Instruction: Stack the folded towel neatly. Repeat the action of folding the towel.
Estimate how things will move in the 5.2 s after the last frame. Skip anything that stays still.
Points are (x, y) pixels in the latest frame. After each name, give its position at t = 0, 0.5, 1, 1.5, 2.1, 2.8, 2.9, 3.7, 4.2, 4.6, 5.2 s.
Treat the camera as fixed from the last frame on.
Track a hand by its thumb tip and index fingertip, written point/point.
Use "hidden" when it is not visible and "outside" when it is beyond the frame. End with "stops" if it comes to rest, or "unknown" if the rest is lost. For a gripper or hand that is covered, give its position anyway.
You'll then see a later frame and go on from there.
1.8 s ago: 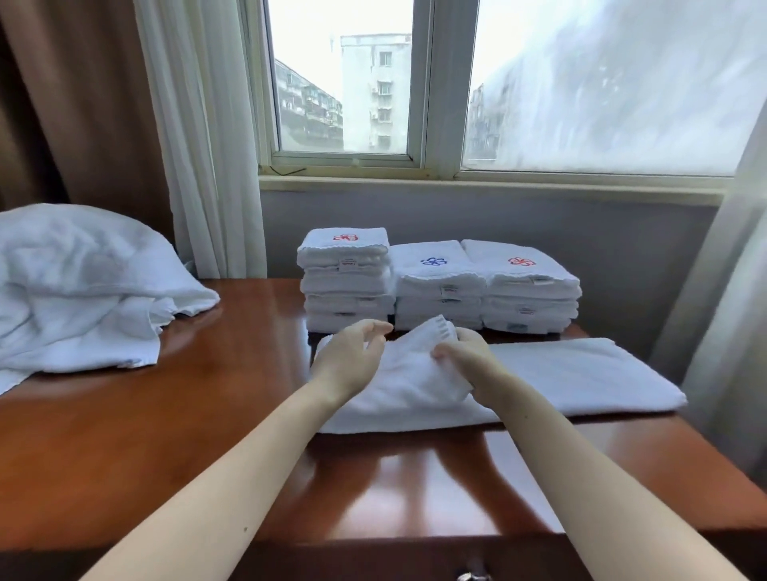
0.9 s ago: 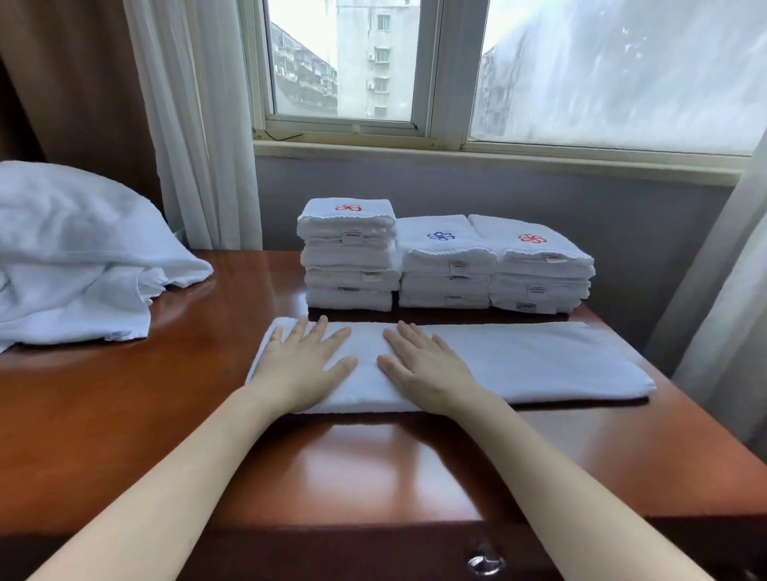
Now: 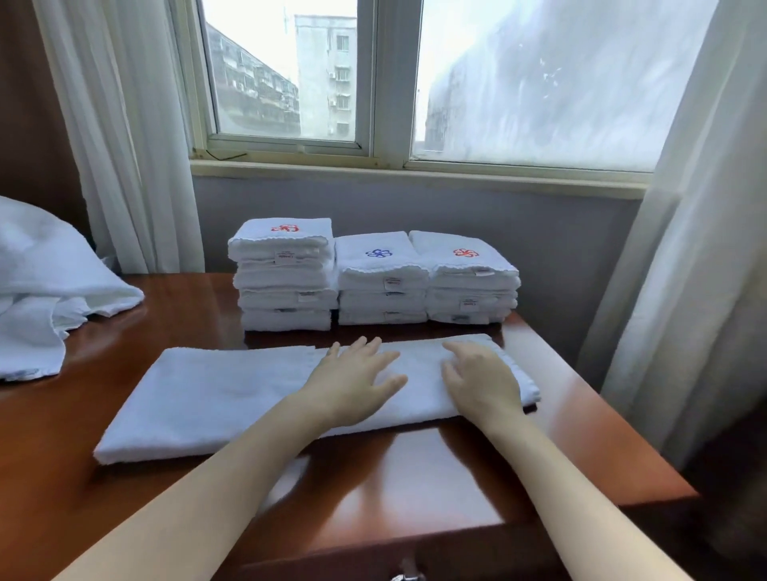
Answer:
white towel with blue flower: (314, 391) (308, 396) (326, 389) (304, 394) (302, 370) (227, 394) (230, 395) (238, 397) (237, 414) (274, 457) (325, 460)
left hand: (401, 373)/(397, 346) (464, 381)/(467, 359) (464, 364)/(477, 335) (458, 351)/(458, 344) (270, 330)/(293, 308) (128, 354)/(136, 323) (147, 337)/(163, 300) (199, 361)/(211, 345) (196, 386)/(196, 373) (251, 430)/(220, 431) (253, 462)/(282, 397)
right hand: (450, 361)/(446, 340) (497, 368)/(498, 345) (495, 336)/(503, 313) (512, 285)/(485, 282) (352, 269)/(329, 259) (254, 362)/(257, 342) (254, 364)/(258, 343) (254, 366)/(278, 339) (307, 379)/(314, 361) (350, 389)/(378, 346) (376, 435)/(370, 392)

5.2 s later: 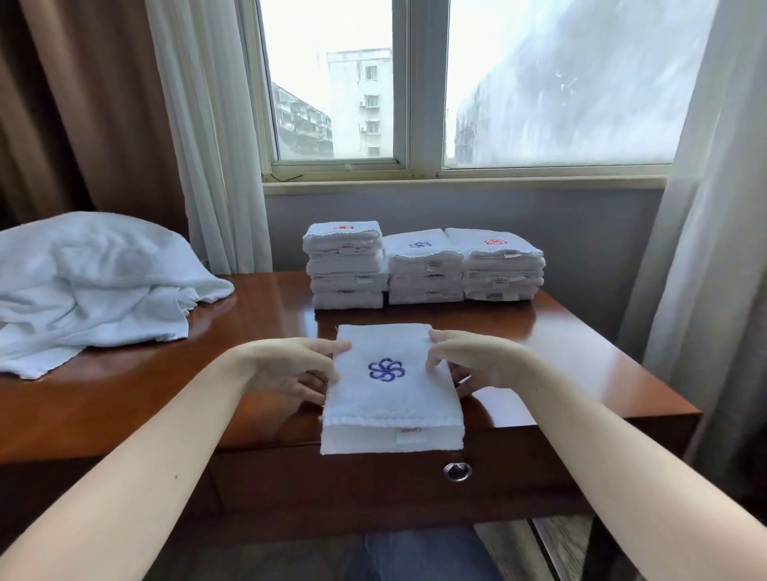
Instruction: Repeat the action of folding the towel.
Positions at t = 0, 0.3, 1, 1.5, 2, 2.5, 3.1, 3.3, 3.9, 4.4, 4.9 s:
white towel with blue flower: (389, 386) (397, 386) (415, 286) (434, 213) (423, 235) (417, 245) (424, 235) stops
white towel with red flower: (96, 255) (96, 255) (96, 255) (96, 255) (96, 255) (96, 255) (96, 255) (96, 255) (96, 255) (75, 220) (101, 190)
left hand: (339, 381)/(354, 344) (347, 390)/(359, 346) (365, 294)/(371, 233) (394, 203)/(400, 158) (388, 218)/(397, 194) (399, 232)/(402, 236) (280, 266)/(291, 259) (201, 283)/(212, 276) (137, 298)/(140, 281) (154, 283)/(163, 265) (137, 199)/(140, 203)
right hand: (427, 366)/(420, 342) (439, 378)/(421, 336) (463, 298)/(450, 226) (471, 201)/(462, 152) (452, 218)/(442, 194) (446, 229)/(439, 222) (328, 244)/(309, 235) (260, 260)/(238, 256) (198, 279)/(188, 267) (204, 277)/(202, 278) (203, 194)/(199, 196)

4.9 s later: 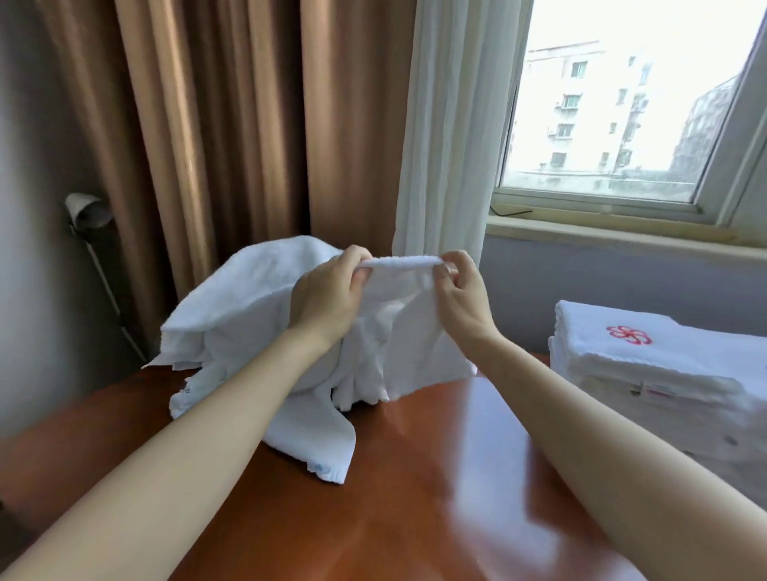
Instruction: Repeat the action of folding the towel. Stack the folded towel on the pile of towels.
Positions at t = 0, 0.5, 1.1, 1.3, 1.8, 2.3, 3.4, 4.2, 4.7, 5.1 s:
white towel with red flower: (348, 305) (458, 336) (466, 511) (458, 504) (482, 507) (590, 565) (728, 432) outside outside outside
left hand: (366, 263)/(366, 266) (523, 278)/(494, 300) outside outside outside outside unknown
right hand: (442, 262)/(435, 265) (647, 272)/(641, 300) outside outside outside outside unknown

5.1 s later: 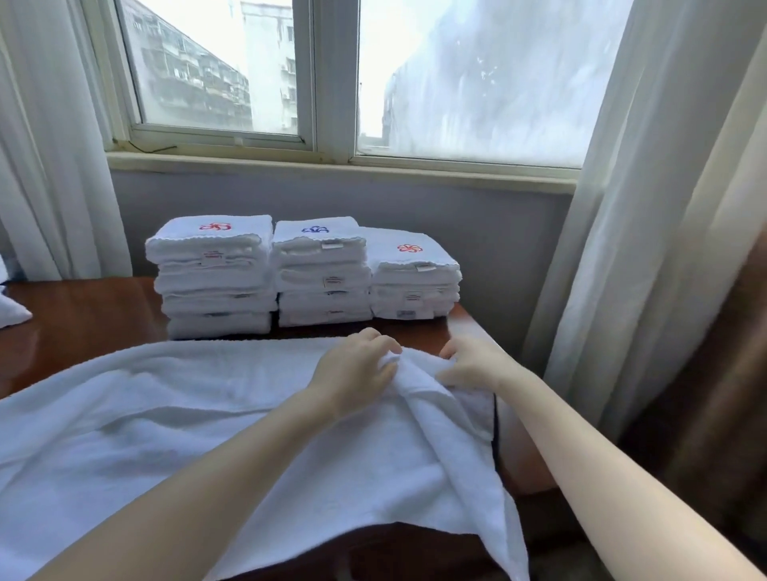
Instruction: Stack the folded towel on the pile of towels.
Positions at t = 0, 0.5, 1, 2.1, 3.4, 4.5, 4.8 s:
white towel with red flower: (252, 437) (281, 431) (268, 443) (218, 418) (249, 434) (230, 474) (221, 459)
left hand: (395, 355)/(400, 344) (414, 372)/(407, 341) (392, 378)/(386, 348) outside (33, 468)/(27, 422) outside outside
right hand: (446, 380)/(445, 377) (452, 328)/(437, 315) (425, 355)/(420, 339) (34, 403)/(14, 381) (93, 455)/(116, 401) (5, 514)/(14, 470) (33, 471)/(8, 448)

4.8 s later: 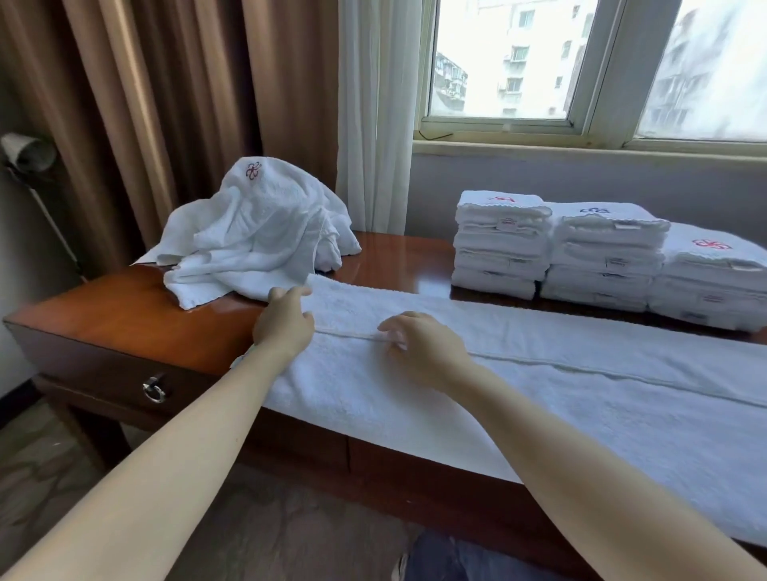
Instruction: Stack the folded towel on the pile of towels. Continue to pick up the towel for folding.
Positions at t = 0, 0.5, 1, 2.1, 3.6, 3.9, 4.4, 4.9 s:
white towel with red flower: (515, 381) (501, 380) (500, 388) (558, 383) (490, 341) (512, 343) (478, 339) (508, 346)
left hand: (302, 310)/(307, 290) (320, 306)/(330, 288) (332, 377)/(345, 372) (296, 325)/(295, 327) (333, 285)/(342, 262) (442, 298)/(455, 291) (589, 347)/(619, 339) (624, 311)/(621, 316)
right hand: (397, 342)/(381, 324) (387, 341)/(377, 346) (352, 421)/(350, 388) (432, 337)/(420, 338) (441, 298)/(435, 297) (512, 318)/(502, 292) (689, 371)/(664, 342) outside

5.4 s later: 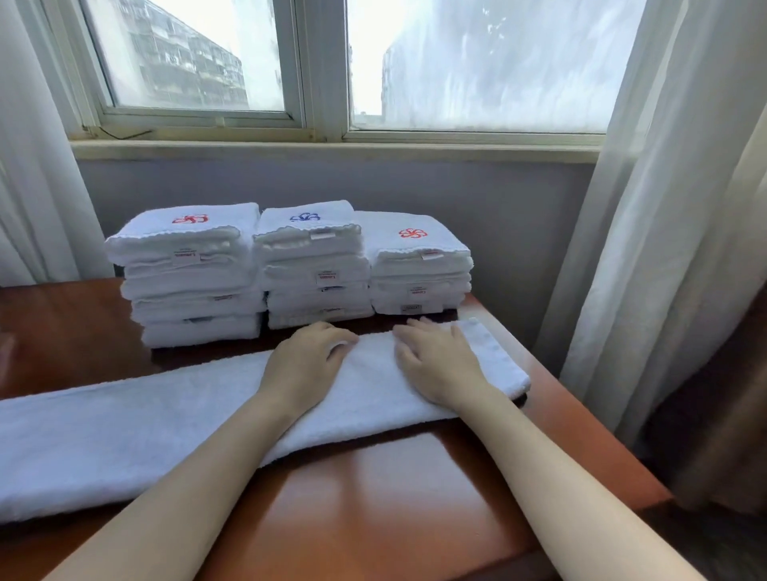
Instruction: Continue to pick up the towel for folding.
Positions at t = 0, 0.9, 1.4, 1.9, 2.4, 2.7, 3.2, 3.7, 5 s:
white towel with red flower: (246, 407) (268, 402) (258, 406) (203, 417) (94, 450) (68, 452) (85, 444) (107, 441) (130, 438)
left hand: (346, 338)/(358, 332) (383, 379)/(394, 348) (396, 390)/(421, 374) (414, 319)/(428, 323) (250, 316)/(266, 312) (161, 394)/(179, 385) (184, 398)/(201, 358) (145, 411)/(158, 382) outside
right hand: (405, 340)/(393, 324) (464, 342)/(483, 333) (469, 348)/(481, 330) (443, 332)/(463, 277) (281, 320)/(296, 241) (262, 368)/(246, 327) (237, 394)/(246, 352) (198, 396)/(214, 359) outside

